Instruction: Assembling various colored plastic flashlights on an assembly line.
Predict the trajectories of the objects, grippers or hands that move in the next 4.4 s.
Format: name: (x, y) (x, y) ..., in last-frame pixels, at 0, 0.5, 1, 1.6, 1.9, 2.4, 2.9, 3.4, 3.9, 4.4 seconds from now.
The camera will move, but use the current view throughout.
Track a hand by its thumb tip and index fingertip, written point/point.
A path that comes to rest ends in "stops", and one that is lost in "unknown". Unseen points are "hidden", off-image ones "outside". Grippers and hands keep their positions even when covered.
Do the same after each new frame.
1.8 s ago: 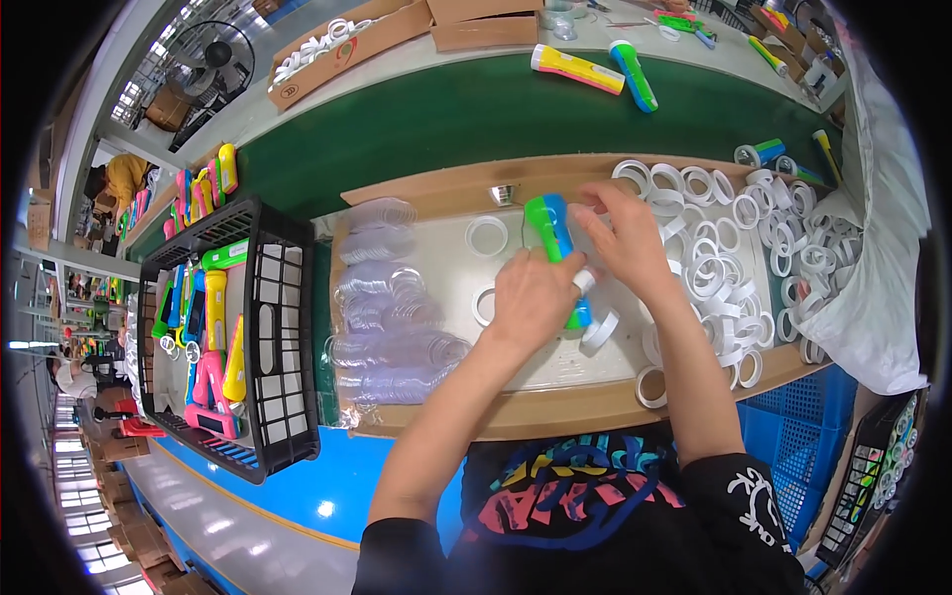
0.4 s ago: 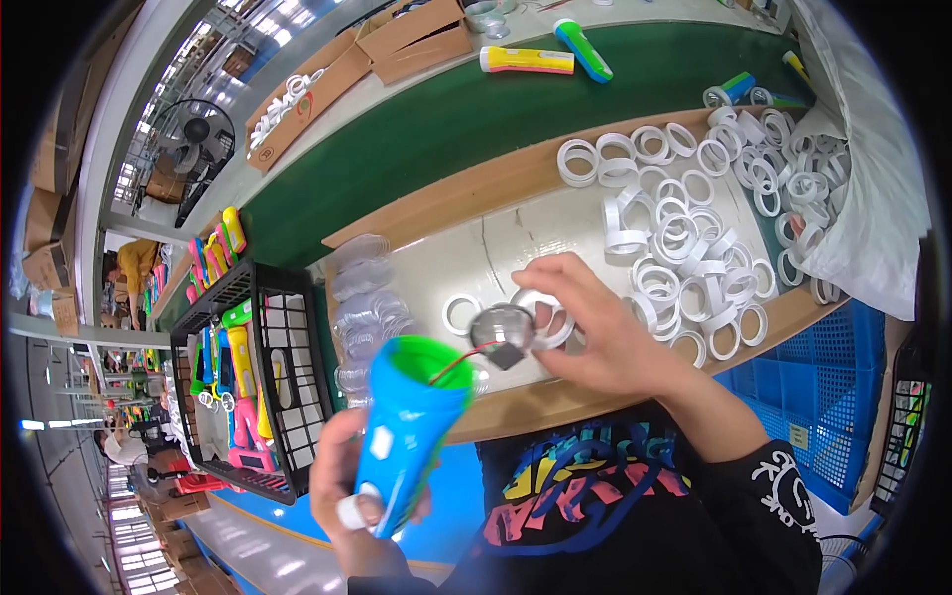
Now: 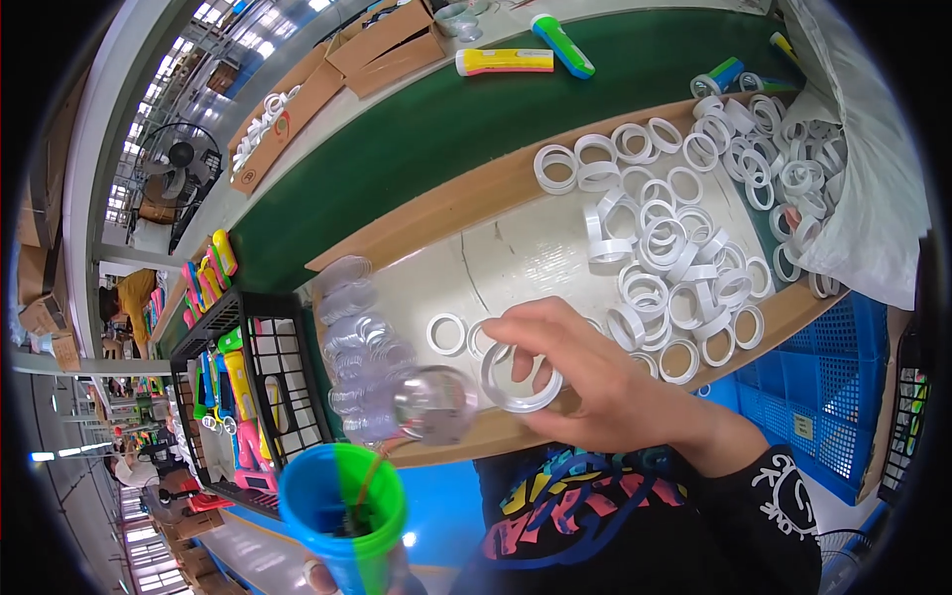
blue and green flashlight: (351, 524) (446, 460) (483, 430) (502, 362) (501, 352) (519, 337) (538, 390) (561, 370) (486, 357) (529, 367)
white plastic ring: (521, 375) (529, 362) (545, 384) (540, 321) (538, 301) (550, 292) (546, 310) (586, 309) (503, 273) (544, 307)
left hand: (305, 580)/(375, 520) (426, 521)/(406, 431) (452, 480)/(461, 434) (462, 418)/(502, 376) (474, 427)/(503, 363) (476, 403)/(516, 342) (556, 456)/(551, 390) (571, 432)/(538, 381) (445, 373)/(519, 359) (551, 416)/(511, 364)
right hand: (537, 407)/(487, 334) (545, 393)/(491, 344) (554, 432)/(491, 344) (518, 313)/(494, 322) (537, 302)/(510, 326) (534, 277)/(514, 306) (569, 337)/(535, 308) (579, 349)/(574, 328) (566, 276)/(538, 272) (515, 321)/(501, 283)

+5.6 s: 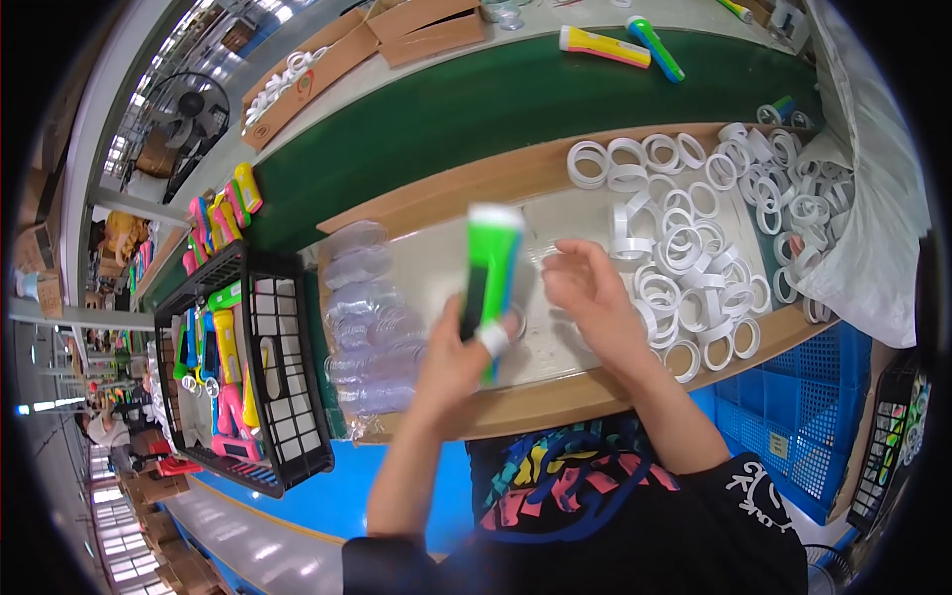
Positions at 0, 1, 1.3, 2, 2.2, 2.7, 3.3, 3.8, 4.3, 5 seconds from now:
blue and green flashlight: (489, 290) (578, 40) stops
yellow and pink flashlight: (247, 187) (247, 187) (247, 187) (247, 187) (247, 187) (247, 187) (276, 172) (398, 138) (400, 229) (490, 360)
white plastic ring: (495, 217) (566, 19) stops
white plastic ring: hidden (507, 320) (520, 313) (603, 218) (613, 208) (604, 233) (554, 254) (554, 229) (548, 247) (599, 332)
clear plastic lens: hidden (432, 353) (440, 340) (603, 218) (613, 208) (602, 231) (554, 254) (554, 229) (550, 248) hidden
left hand: (514, 318)/(490, 288) (422, 346)/(423, 337) (416, 326)/(420, 321) (563, 128)/(533, 132) (585, 76)/(581, 62) (307, 165)/(289, 148) (296, 193)/(287, 186) (308, 154)/(310, 123) (268, 291)/(247, 210) (419, 429)/(430, 343)
right hand: (543, 291)/(549, 257) (516, 344)/(502, 291) (524, 342)/(508, 281) (592, 260)/(603, 182) (599, 249)/(614, 174) (593, 274)/(607, 193) (542, 294)/(548, 216) (540, 262)/(564, 190) (531, 288)/(560, 200) (557, 392)/(558, 278)

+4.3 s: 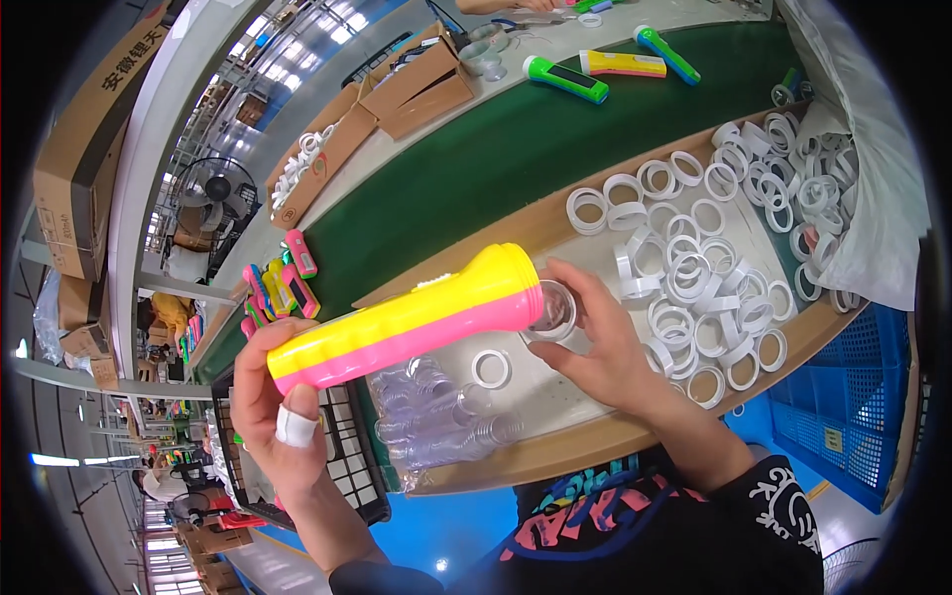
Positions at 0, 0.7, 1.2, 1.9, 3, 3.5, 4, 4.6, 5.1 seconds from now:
yellow and pink flashlight: (409, 321) (493, 425) (541, 410) (547, 407) (588, 438) (592, 408) (594, 434) (580, 394) (546, 504)
white plastic ring: (547, 311) (590, 388) (597, 366) (591, 340) (588, 381) (629, 347) (607, 362) (619, 345) (610, 482)
left hand: (309, 387)/(284, 323) (445, 480)/(451, 409) (495, 434)/(535, 423) (524, 444)/(528, 394) (612, 472)/(581, 415) (580, 458)/(576, 389) (613, 480)/(594, 411) (565, 425)/(550, 371) (547, 520)/(557, 450)
right hand: (538, 348)/(550, 266) (560, 443)/(542, 349) (572, 315)/(536, 337) (569, 305)/(548, 350) (592, 380)/(571, 373) (650, 358)/(619, 347) (622, 354)/(602, 338) (599, 348)/(605, 331) (582, 502)/(562, 470)

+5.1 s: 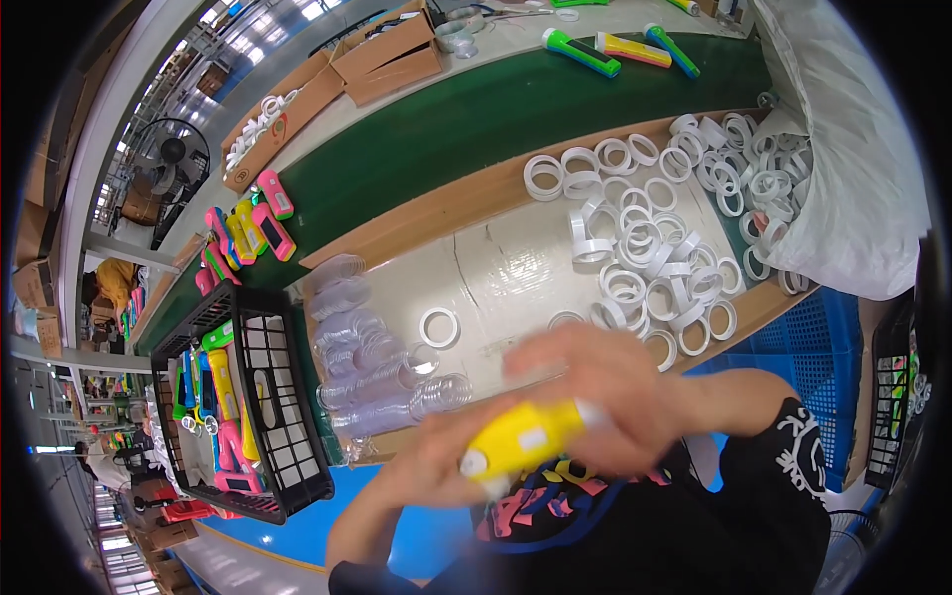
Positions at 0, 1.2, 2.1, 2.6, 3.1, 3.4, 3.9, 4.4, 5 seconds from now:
yellow and pink flashlight: (525, 439) (514, 331) (562, 408) (506, 372) (541, 385) (538, 393) (457, 260) (615, 54) (615, 54)
white plastic ring: (591, 415) (554, 295) (580, 323) (516, 292) (546, 327) (557, 343) (471, 205) (592, 30) (592, 30)
white plastic ring: hidden (551, 174) (551, 174) (551, 174) (551, 174) (551, 174) (551, 174) (543, 178) (507, 278)
clear plastic lens: hidden hidden hidden hidden (557, 296) (563, 321) hidden hidden hidden
left hand: (512, 476)/(524, 396) (485, 378)/(500, 314) (584, 464)/(597, 417) (506, 397)/(536, 361) (575, 433)/(570, 403) (566, 431)/(560, 396) (478, 295)/(452, 263) (449, 359)/(431, 315) (393, 339)/(397, 328)
right hand: (562, 439)/(538, 403) (559, 241)/(524, 263) (633, 328)/(606, 319) (584, 275)/(544, 278) (553, 305)/(530, 286) (557, 332)/(543, 303) (556, 227)/(562, 186) (547, 200)/(553, 185) (509, 306)/(500, 251)

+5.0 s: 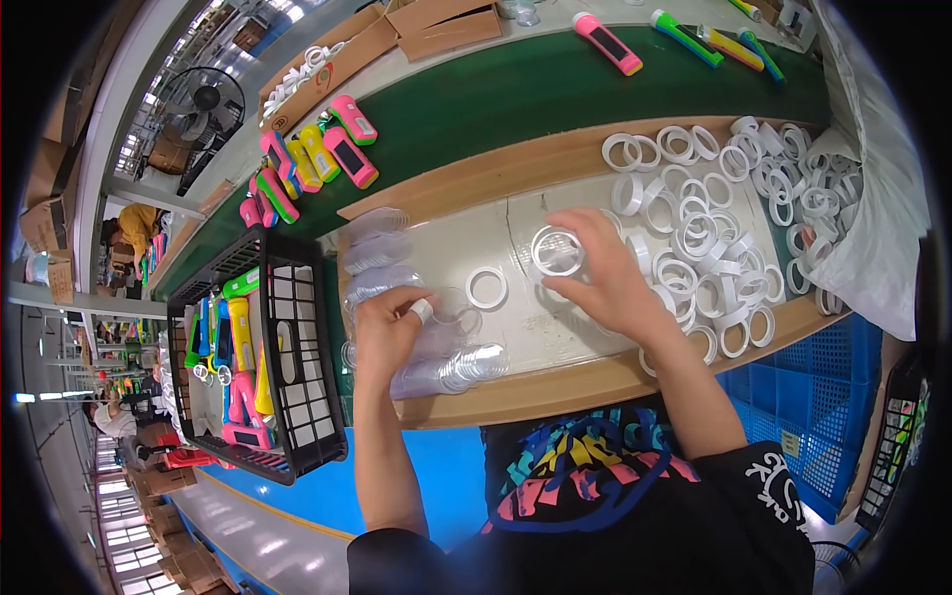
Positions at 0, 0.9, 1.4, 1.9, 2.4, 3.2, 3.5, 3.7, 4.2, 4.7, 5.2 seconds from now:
pink and green flashlight: (353, 119) (368, 112) (414, 123) (445, 243) (517, 227) (666, 350) (629, 314) (676, 348) (693, 418) (694, 330) (677, 311)
white plastic ring: (558, 253) (558, 235) (562, 232) (565, 240) (565, 251) (599, 267) (614, 275) (624, 283) (646, 303) (665, 321) (634, 264)
clear plastic lens: (451, 305) (557, 242) (558, 238) (559, 242) (558, 252) hidden hidden hidden hidden hidden hidden
left hand: (426, 306)/(430, 295) (386, 136)/(375, 118) (337, 149)/(351, 140) (305, 330)/(314, 277) (382, 308)/(382, 250) (490, 424)/(533, 357) (485, 358)/(527, 324) (515, 410)/(522, 335) (518, 470)/(559, 381) (534, 406)/(566, 331) (561, 362)/(579, 299)
right hand: (555, 282)/(552, 225) (558, 279)/(554, 207) (557, 274)/(559, 200) (558, 278)/(563, 196) (553, 291)/(559, 222) (614, 320)/(567, 284) (605, 227)/(545, 240) (640, 308)/(561, 293) (682, 435)/(625, 409) (637, 279)/(589, 296) (630, 244)/(595, 266)

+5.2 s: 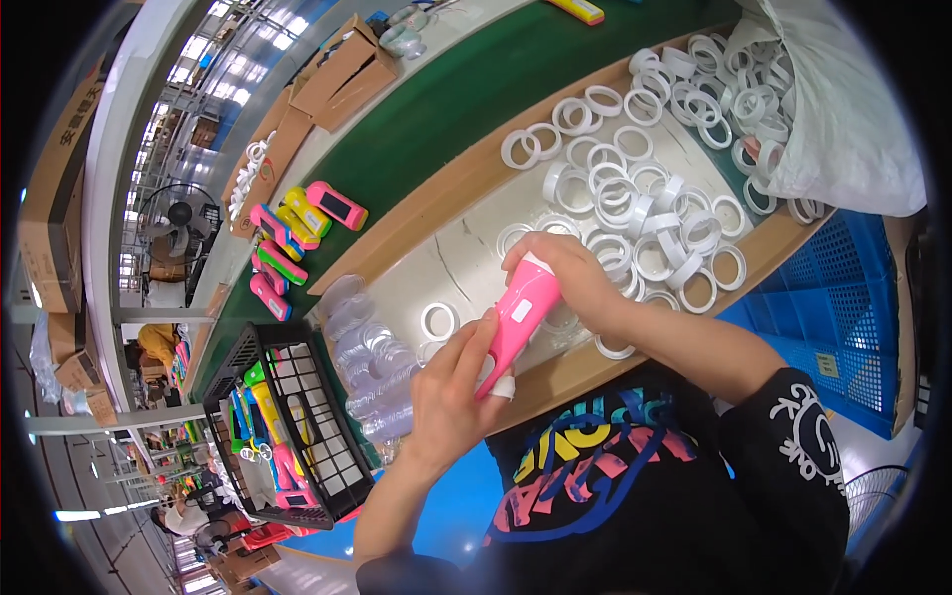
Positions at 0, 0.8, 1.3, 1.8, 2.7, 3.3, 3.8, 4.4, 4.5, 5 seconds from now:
pink and green flashlight: (512, 326) (523, 405) (506, 370) (489, 346) (490, 343) (496, 315) (387, 141) (431, 110) stops
white plastic ring: (538, 265) (481, 350) (481, 326) (458, 273) (479, 292) (486, 242) (371, 113) (401, 95) stops
white plastic ring: (516, 241) (516, 241) (516, 241) (516, 241) (516, 241) (516, 241) (521, 247) (459, 301) (460, 301) (470, 268)
clear plastic lens: hidden (527, 308) (531, 301) (512, 274) hidden hidden hidden hidden hidden hidden
clear plastic lens: hidden hidden hidden hidden hidden hidden hidden (411, 337) (426, 322) (467, 265)
left hand: (506, 376)/(495, 317) (577, 446)/(579, 399) (561, 394)/(531, 360) (527, 410)/(543, 363) (545, 375)/(508, 342) (529, 373)/(529, 337) (412, 194)/(391, 167) (411, 350)/(408, 337) (415, 330)/(413, 318) (395, 190)/(380, 175)
right hand: (531, 247)/(511, 278) (541, 313)/(525, 300) (517, 311)/(531, 300) (519, 278)/(495, 270) (508, 285)/(518, 274) (521, 249)/(499, 250) (515, 275)/(515, 244) (474, 323)/(436, 277) (471, 325)/(435, 274) (484, 299)/(449, 238)

